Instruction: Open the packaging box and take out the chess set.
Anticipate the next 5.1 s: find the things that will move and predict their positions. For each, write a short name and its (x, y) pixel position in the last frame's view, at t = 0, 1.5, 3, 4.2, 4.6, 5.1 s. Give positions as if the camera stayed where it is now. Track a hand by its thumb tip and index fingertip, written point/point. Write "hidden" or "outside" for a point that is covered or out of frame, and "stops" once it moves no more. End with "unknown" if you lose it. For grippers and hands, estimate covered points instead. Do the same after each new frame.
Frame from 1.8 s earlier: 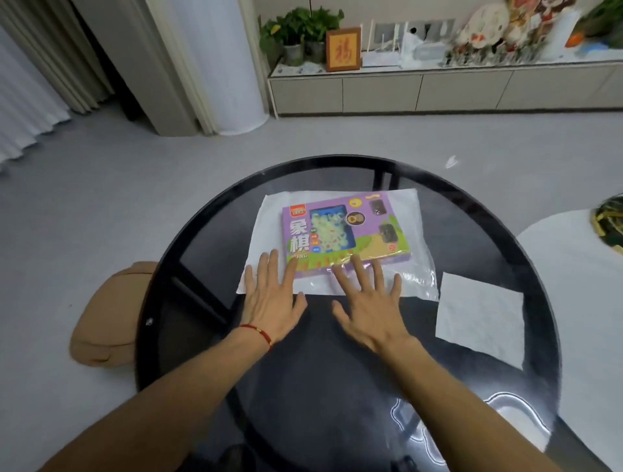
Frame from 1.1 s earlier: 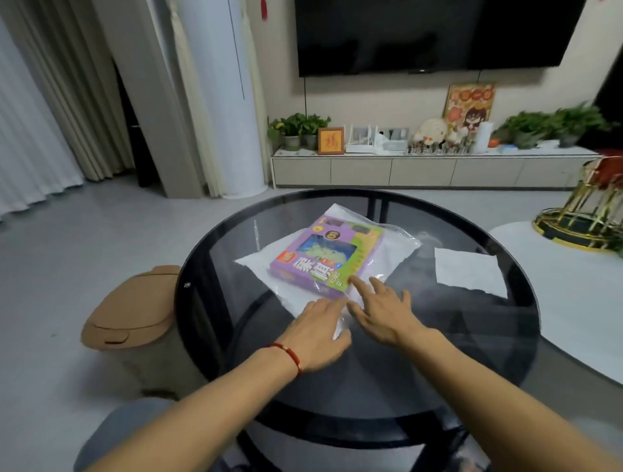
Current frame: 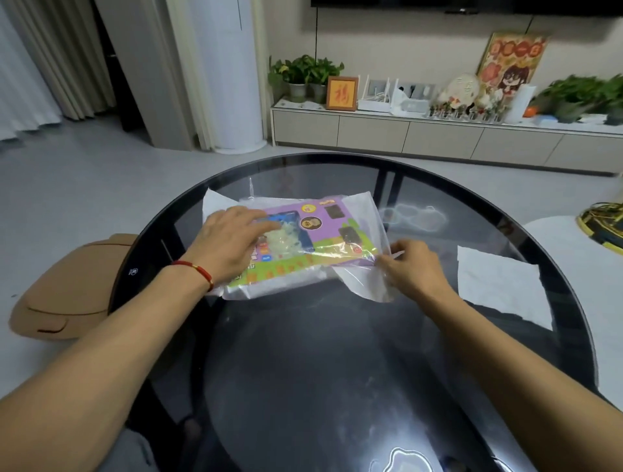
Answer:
clear and white plastic bag: (297, 245) (301, 255) (307, 270) (277, 261) (260, 238) (192, 228)
purple chess packaging box: (302, 238) (307, 242) (343, 268) (340, 255) (368, 272) (418, 264)
left hand: (254, 237)/(275, 223) (242, 230)/(242, 221) (246, 236)/(241, 223) (318, 318)/(383, 288) (295, 295)/(333, 258) (238, 248)/(252, 195)
right hand: (378, 257)/(384, 264) (368, 236)/(376, 266) (408, 255)/(395, 270) (410, 253)/(406, 275) (434, 276)/(430, 289) (500, 266)/(483, 271)

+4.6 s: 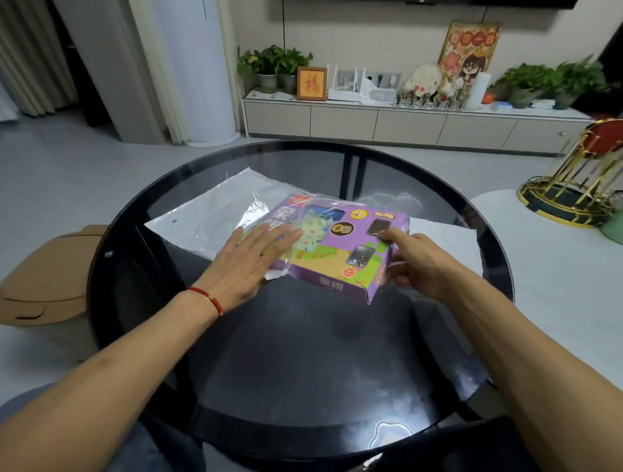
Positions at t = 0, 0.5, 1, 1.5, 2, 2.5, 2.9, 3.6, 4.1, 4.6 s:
clear and white plastic bag: (229, 216) (163, 210) (315, 176) (494, 206) (620, 293) (616, 303) (550, 277) stops
purple chess packaging box: (329, 241) (371, 231) (326, 247) (303, 234) (303, 234) (303, 234) (303, 234) (291, 219) (286, 221) (288, 215)
white tissue: (451, 243) (451, 243) (451, 243) (451, 243) (451, 243) (451, 243) (445, 240) (437, 216) stops
left hand: (264, 266)/(295, 229) (209, 226)/(219, 176) (324, 197)/(354, 157) (454, 252)/(513, 215) (469, 296)/(484, 266) (426, 292)/(437, 268) (331, 287)/(343, 255) (309, 266)/(321, 239) (318, 282)/(318, 227) (303, 254)/(305, 240)
right hand: (381, 238)/(378, 249) (433, 225)/(421, 231) (376, 240)/(374, 262) (519, 229)/(534, 195) outside (560, 293)/(579, 286) (415, 248)/(425, 240) (378, 217)/(384, 206) (355, 234)/(361, 227) (362, 215)/(361, 222)

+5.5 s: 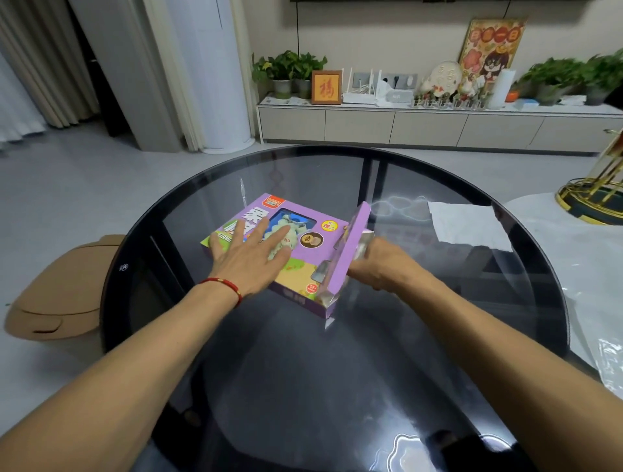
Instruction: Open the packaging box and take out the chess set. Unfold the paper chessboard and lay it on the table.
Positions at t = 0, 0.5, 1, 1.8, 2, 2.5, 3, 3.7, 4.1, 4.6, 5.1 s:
purple chess packaging box: (287, 248) (271, 237) (242, 235) (352, 156) (388, 158) (427, 177) stops
clear plastic tray: hidden (374, 264) (388, 282) (386, 283) (386, 288) (386, 288) (386, 288) (357, 280) stops
blue chess case with clear lid: hidden (353, 256) (373, 268) (357, 278) (343, 275) stops
metal ring puzzle: hidden (403, 248) (443, 263) (442, 262) (442, 262) (442, 261) hidden hidden (420, 239) (414, 212) (415, 212)
white chessboard sheet with red lines: hidden (371, 258) (415, 273) (401, 281) (387, 276) stops
left hand: (288, 244)/(287, 222) (262, 233)/(246, 212) (218, 243)/(177, 227) (326, 167)/(300, 167) (369, 162)/(331, 157) (400, 159)/(355, 174) (356, 262)/(352, 241) (324, 265)/(323, 241) stops
right hand: (327, 263)/(348, 259) (400, 269)/(414, 265) (439, 282)/(457, 256) (419, 251)/(411, 225) (428, 248)/(421, 222) (435, 265)/(417, 241) (393, 263)/(394, 236) (402, 252)/(406, 250) (422, 217)/(422, 237) (417, 195)/(423, 204) (417, 251)/(413, 254)

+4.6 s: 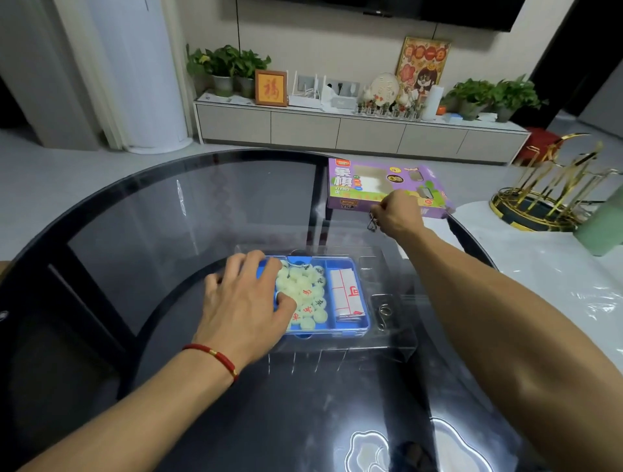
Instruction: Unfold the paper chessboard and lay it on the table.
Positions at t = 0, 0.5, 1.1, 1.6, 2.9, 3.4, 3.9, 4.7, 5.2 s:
clear plastic tray: (321, 307) (319, 310) (317, 310) (320, 308) (292, 327) (290, 339) (296, 351) (283, 327) (283, 327)
blue chess case with clear lid: (304, 295) (304, 295) (304, 295) (304, 295) (304, 295) (281, 312) (325, 264) (440, 321) (414, 329)
metal ring puzzle: (385, 314) (385, 314) (405, 313) (351, 215) (348, 220) stops
small white paper slip: hidden hidden hidden hidden hidden hidden (259, 332) (242, 331) (299, 228)
white chessboard sheet with red lines: (347, 293) (347, 293) (347, 293) (347, 293) (347, 293) (324, 323) (353, 297) (472, 358) (445, 372)
left hand: (287, 289)/(280, 266) (284, 289)/(277, 266) (285, 291)/(277, 266) (287, 288)/(280, 264) (256, 298)/(259, 273) (255, 293)/(253, 267) (239, 282)/(225, 253) (236, 330)/(252, 312) (300, 213)/(294, 215)
right hand: (375, 206)/(381, 215) (387, 272)/(381, 275) (403, 321)/(395, 324) (362, 212)/(357, 212) (324, 285)/(327, 273) (268, 277)/(294, 282) (348, 231)/(351, 245) (468, 300)/(470, 303) (444, 282)/(449, 293)

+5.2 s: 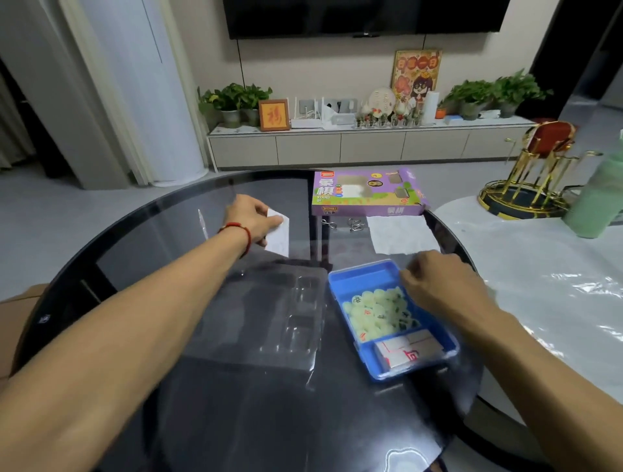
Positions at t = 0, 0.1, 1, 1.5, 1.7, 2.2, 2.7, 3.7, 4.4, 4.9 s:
clear plastic tray: (258, 316) (258, 316) (235, 317) (200, 245) (225, 220) (269, 185) stops
blue chess case with clear lid: (389, 317) (389, 319) (381, 323) (381, 323) (381, 323) (381, 323) (368, 311) (256, 296) (259, 295) (246, 293)
small white paper slip: (277, 234) (289, 230) (305, 227) stops
white chessboard sheet with red lines: (409, 350) (409, 350) (396, 355) (396, 355) (396, 355) (385, 347) (376, 340) (256, 327) (265, 327) (230, 320)
left hand: (279, 221)/(273, 223) (282, 221)/(282, 221) (312, 375)/(316, 313) (172, 293)/(204, 272) (182, 258)/(223, 230) (258, 203)/(263, 195) (294, 250)/(304, 237) (261, 317)/(256, 263) (293, 347)/(286, 281) (186, 284)/(181, 255)
right hand: (401, 269)/(409, 279) (390, 270)/(393, 272) (333, 274)/(344, 263) (328, 276)/(339, 265) (326, 275)/(342, 259) (344, 261)/(340, 278) (382, 251)/(385, 254) (273, 285)/(289, 279) (302, 284)/(303, 293) (302, 280)/(293, 288)

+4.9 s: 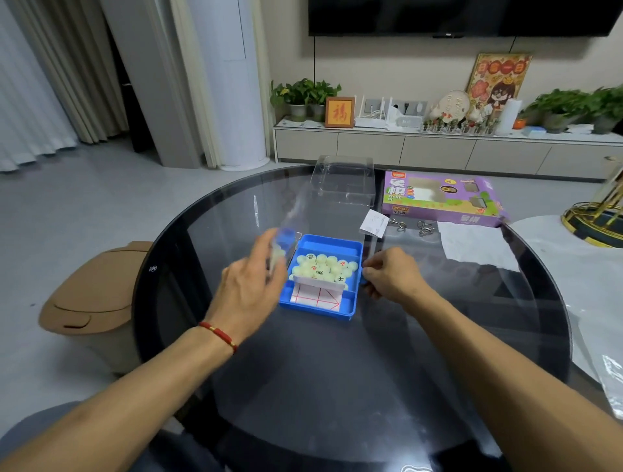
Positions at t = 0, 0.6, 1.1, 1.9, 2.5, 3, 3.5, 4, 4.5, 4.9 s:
blue chess case with clear lid: (323, 274) (255, 256) (254, 238) stops
white chessboard sheet with red lines: (317, 294) (263, 226) (325, 266) (351, 271) (344, 275) (336, 322) (337, 318) (358, 268) (391, 237) (398, 317)
left hand: (284, 256)/(280, 230) (165, 267)/(169, 262) (177, 248)/(169, 272) (313, 292)/(321, 294) (328, 269)/(326, 259) (339, 295)/(336, 265) (333, 273)/(340, 259) (332, 243)/(327, 243) (300, 206)/(322, 201) (309, 308)/(320, 290)
right hand: (373, 271)/(363, 278) (293, 219)/(296, 232) (325, 258)/(348, 270) (377, 246)/(387, 267) (401, 252)/(393, 239) (421, 237)/(422, 260) (427, 210)/(414, 235) (380, 272)/(382, 277) (473, 227)/(472, 224) (494, 298)/(482, 286)

